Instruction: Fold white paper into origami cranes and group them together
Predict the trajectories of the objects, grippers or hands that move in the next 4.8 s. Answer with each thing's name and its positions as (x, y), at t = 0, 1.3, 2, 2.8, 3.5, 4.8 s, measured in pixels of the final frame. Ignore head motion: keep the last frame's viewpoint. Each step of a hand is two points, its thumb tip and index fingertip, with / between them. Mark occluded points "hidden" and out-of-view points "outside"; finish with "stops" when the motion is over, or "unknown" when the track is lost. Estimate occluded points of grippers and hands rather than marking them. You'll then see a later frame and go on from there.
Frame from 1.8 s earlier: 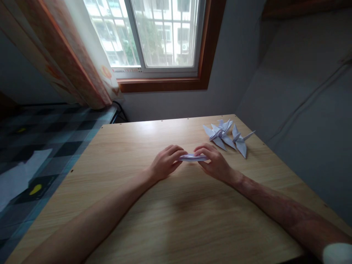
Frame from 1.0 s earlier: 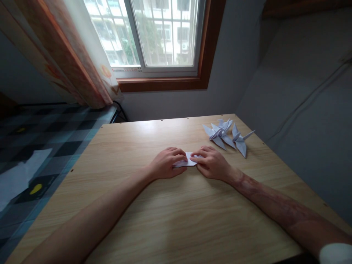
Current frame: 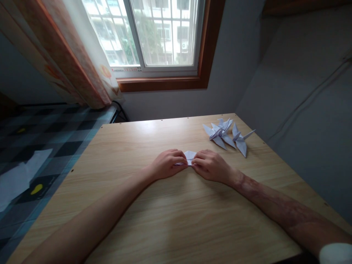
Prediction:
right hand: (193, 166)/(193, 169) (195, 162)/(198, 163) (196, 161)/(199, 161) (198, 161)/(201, 161) (199, 162)/(201, 163) (200, 162)/(199, 161)

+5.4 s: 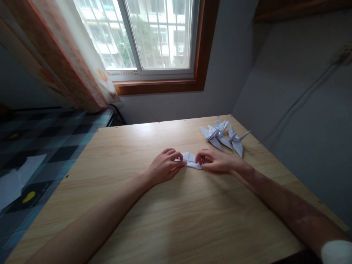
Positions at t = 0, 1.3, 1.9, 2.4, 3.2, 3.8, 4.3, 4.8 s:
partly folded white paper: (189, 160) (189, 169) (186, 164) (186, 161) stops
left hand: (182, 167)/(188, 166) (185, 174)/(188, 172) (178, 171)/(189, 161) (183, 167)/(183, 169) (183, 163)/(179, 166) (185, 165)/(181, 166) (184, 163)/(180, 167) (180, 165)/(174, 169)
right hand: (203, 168)/(198, 166) (198, 171)/(193, 171) (196, 168)/(193, 166) (193, 166)/(191, 169) (192, 162)/(193, 164) (191, 161)/(191, 162) (191, 162)/(192, 165) (190, 162)/(193, 163)

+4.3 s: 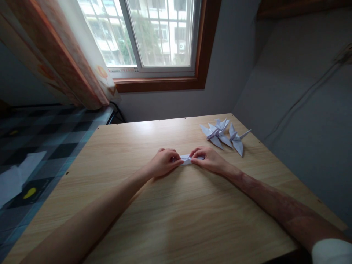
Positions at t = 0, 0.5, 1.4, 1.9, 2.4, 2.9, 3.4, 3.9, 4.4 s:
left hand: (184, 161)/(180, 165) (180, 163)/(174, 167) (184, 161)/(181, 165) (184, 161)/(180, 165) (182, 162)/(179, 163) (180, 162)/(178, 165) (179, 166)/(181, 160) (187, 178)/(191, 158) (187, 186)/(191, 157)
right hand: (191, 160)/(192, 163) (190, 160)/(193, 161) (193, 159)/(192, 159) (196, 158)/(191, 159) (196, 159)/(190, 159) (196, 160)/(188, 161) (197, 160)/(187, 162) (198, 162)/(188, 163) (188, 174)/(186, 152)

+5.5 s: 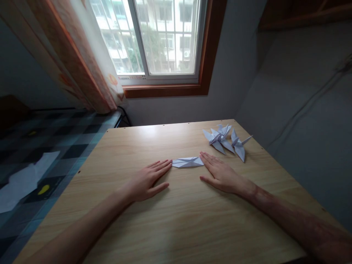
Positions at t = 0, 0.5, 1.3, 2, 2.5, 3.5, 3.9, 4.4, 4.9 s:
partly folded white paper: (188, 162) (186, 159) (182, 154) (184, 155) (185, 157) stops
left hand: (167, 185)/(175, 165) (179, 162)/(179, 157) (177, 153)/(175, 148) (184, 156)/(181, 157) (185, 156)/(181, 153) (185, 157)/(180, 156) (187, 158)/(180, 157) (186, 157)/(179, 156) (186, 158)/(183, 159)
right hand: (201, 177)/(198, 156) (192, 164)/(189, 157) (187, 153)/(188, 158) (187, 152)/(188, 161) (187, 157)/(189, 160) (186, 156)/(189, 160) (186, 157)/(188, 161) (186, 157)/(184, 160) (185, 160)/(184, 161)

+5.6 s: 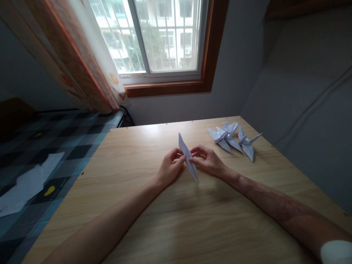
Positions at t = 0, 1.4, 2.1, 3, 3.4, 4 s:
left hand: (188, 156)/(186, 158) (191, 159)/(188, 157) (189, 157)/(182, 153) (187, 153)/(187, 155) (189, 156)/(184, 155) (189, 156)/(184, 151)
right hand: (189, 161)/(189, 155) (190, 159)/(188, 160) (191, 158)/(192, 154) (188, 156)/(190, 158) (190, 155)/(194, 147) (189, 159)/(190, 156)

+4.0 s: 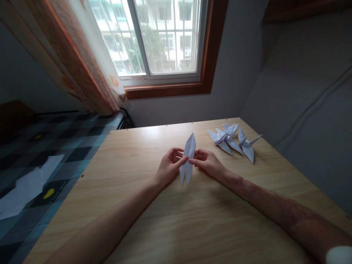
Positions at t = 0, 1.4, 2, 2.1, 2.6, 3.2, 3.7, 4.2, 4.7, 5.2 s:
partly folded white paper: (188, 158) (187, 162) (196, 152) (196, 152) (201, 150) (200, 150) (196, 146) (185, 153) (186, 156) (188, 156)
left hand: (189, 158)/(184, 153) (189, 158)/(184, 161) (193, 163)/(191, 158) (193, 162)/(192, 158) (194, 165)/(191, 154) (185, 154)/(182, 151) (182, 154)/(180, 153) (179, 152)/(177, 153) (174, 150)/(177, 156) (188, 161)/(185, 155)
right hand: (189, 161)/(190, 158) (188, 166)/(190, 167) (193, 155)/(195, 157) (193, 155)/(195, 157) (195, 153)/(196, 160) (196, 152)/(197, 162) (199, 147)/(209, 135) (190, 164)/(186, 150) (195, 158)/(188, 151) (193, 156)/(195, 156)

